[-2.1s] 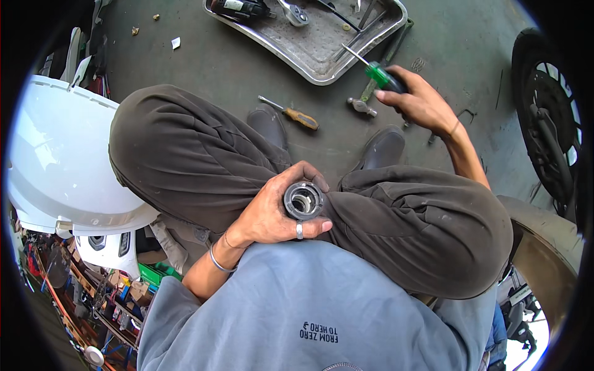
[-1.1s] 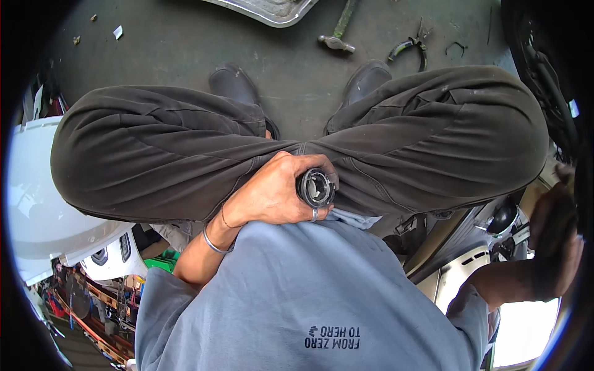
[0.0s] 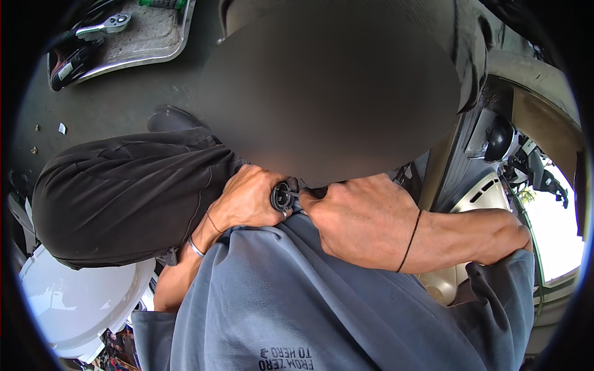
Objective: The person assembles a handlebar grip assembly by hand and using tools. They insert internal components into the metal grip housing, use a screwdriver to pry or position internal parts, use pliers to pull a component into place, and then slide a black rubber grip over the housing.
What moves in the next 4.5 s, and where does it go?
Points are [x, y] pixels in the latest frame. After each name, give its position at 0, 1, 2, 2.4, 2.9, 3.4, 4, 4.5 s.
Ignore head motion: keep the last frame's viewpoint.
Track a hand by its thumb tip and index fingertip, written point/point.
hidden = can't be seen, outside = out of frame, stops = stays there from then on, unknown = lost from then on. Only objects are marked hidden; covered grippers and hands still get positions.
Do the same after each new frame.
black tubular handlebar grip housing: [282, 196] [249, 200] [279, 204] [277, 204] [268, 198] [250, 192] [266, 203] [266, 206]
yellow-handled flat screwdriver: [299, 195] [324, 207] [302, 202] [302, 201] [317, 200] [315, 197] [302, 201] [292, 203]
left hand: [283, 208]/[288, 178] [269, 227]/[272, 188] [276, 220]/[279, 202] [279, 218]/[279, 200] [276, 212]/[270, 179] [279, 209]/[264, 189] [282, 222]/[273, 209] [273, 224]/[269, 213]
right hand: [333, 219]/[336, 213] [339, 231]/[340, 200] [335, 220]/[335, 206] [335, 216]/[335, 203] [351, 217]/[347, 201] [341, 222]/[328, 191] [340, 218]/[320, 196] [327, 221]/[337, 216]

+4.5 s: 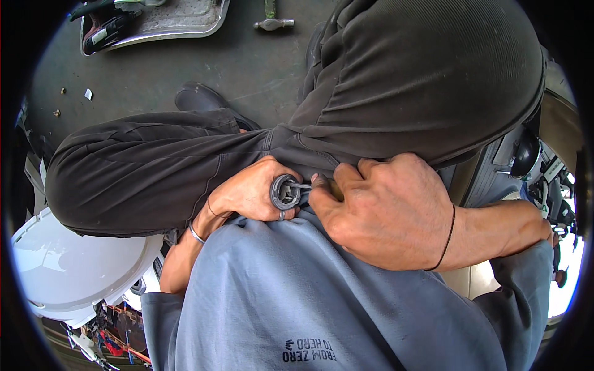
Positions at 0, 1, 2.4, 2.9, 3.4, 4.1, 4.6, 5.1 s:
black tubular handlebar grip housing: [285, 192] [264, 183] [259, 185] [255, 182] [258, 176] [248, 171] stops
yellow-handled flat screwdriver: [314, 187] [326, 191] [309, 186] [303, 183] [311, 189] [290, 181] [297, 181] [298, 179]
left hand: [290, 213]/[288, 200] [289, 212]/[279, 193] [291, 227]/[281, 185] [283, 215]/[277, 189] [289, 208]/[281, 178] [290, 197]/[268, 165] [291, 204]/[268, 167] [292, 204]/[269, 167]
right hand: [350, 209]/[361, 205] [353, 213]/[342, 178] [332, 212]/[330, 181] [325, 206]/[315, 171] [337, 217]/[328, 179] [320, 205]/[304, 169] [324, 206]/[312, 169] [321, 203]/[315, 168]

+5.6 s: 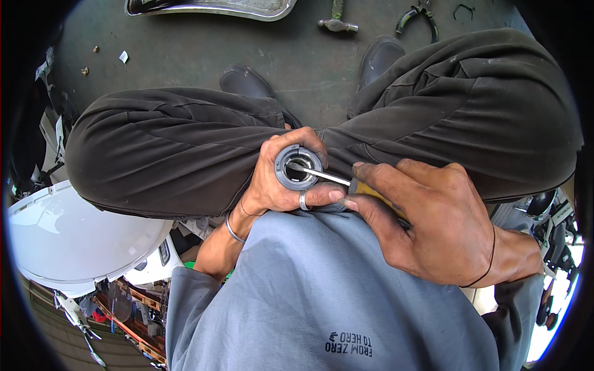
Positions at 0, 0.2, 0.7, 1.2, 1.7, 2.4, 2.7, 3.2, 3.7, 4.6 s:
black tubular handlebar grip housing: [298, 168] [298, 168] [302, 177] [302, 179] [309, 175] [336, 179] [334, 185] [316, 188] [317, 188] [324, 182]
yellow-handled flat screwdriver: [355, 185] [356, 185] [354, 193] [350, 193] [351, 187] [399, 204] [385, 201] [377, 210] [377, 200] [352, 180]
left hand: [339, 199]/[320, 165] [342, 198]/[321, 165] [338, 201]/[320, 179] [333, 200]/[320, 181] [337, 192]/[327, 171] [347, 186]/[344, 165] [345, 183]/[346, 167] [356, 187]/[337, 172] [353, 183]/[338, 169] [346, 185]/[344, 165]
right hand: [372, 210]/[372, 179] [371, 210]/[373, 179] [375, 221]/[375, 192] [367, 220]/[376, 200] [368, 206]/[382, 196] [417, 231]/[420, 197] [405, 230]/[410, 203] [397, 242]/[409, 214] [390, 232]/[406, 203] [387, 214]/[386, 185]

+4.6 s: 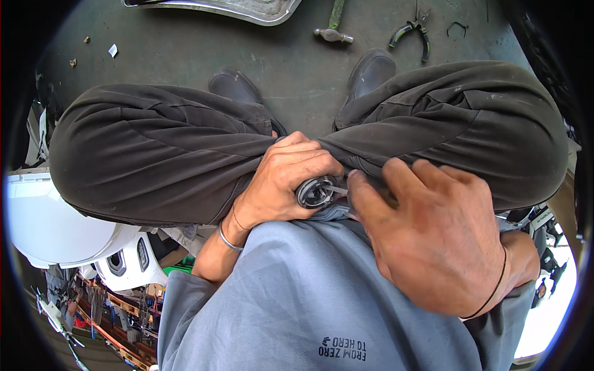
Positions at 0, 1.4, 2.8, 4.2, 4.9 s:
black tubular handlebar grip housing: [316, 192] [292, 211] [283, 145] [313, 26] [345, 31]
yellow-handled flat screwdriver: [347, 192] [314, 205] [375, 5] outside outside
left hand: [336, 196]/[336, 176] [306, 223]/[309, 205] [337, 167]/[298, 129] [330, 40]/outside [343, 85]/outside
right hand: [381, 225]/[380, 198] [364, 216]/[370, 200] [384, 14]/[384, 6] [390, 44]/[340, 29] [411, 41]/[361, 21]

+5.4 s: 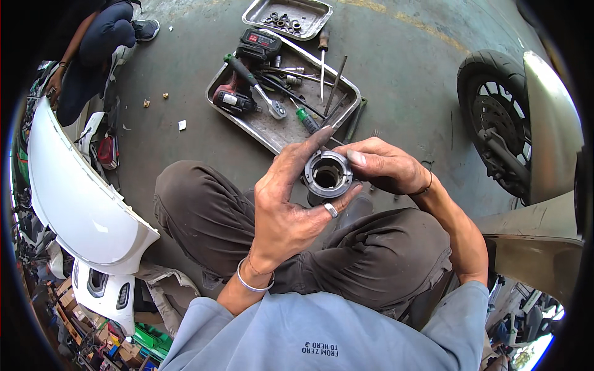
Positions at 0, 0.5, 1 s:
black tubular handlebar grip housing: [327, 178] [323, 172] [307, 195]
left hand: [353, 191]/[324, 135] [347, 183]/[319, 125] [283, 181]/[291, 142]
right hand: [347, 157]/[319, 169] [338, 147]/[320, 170] [333, 179]/[321, 141]

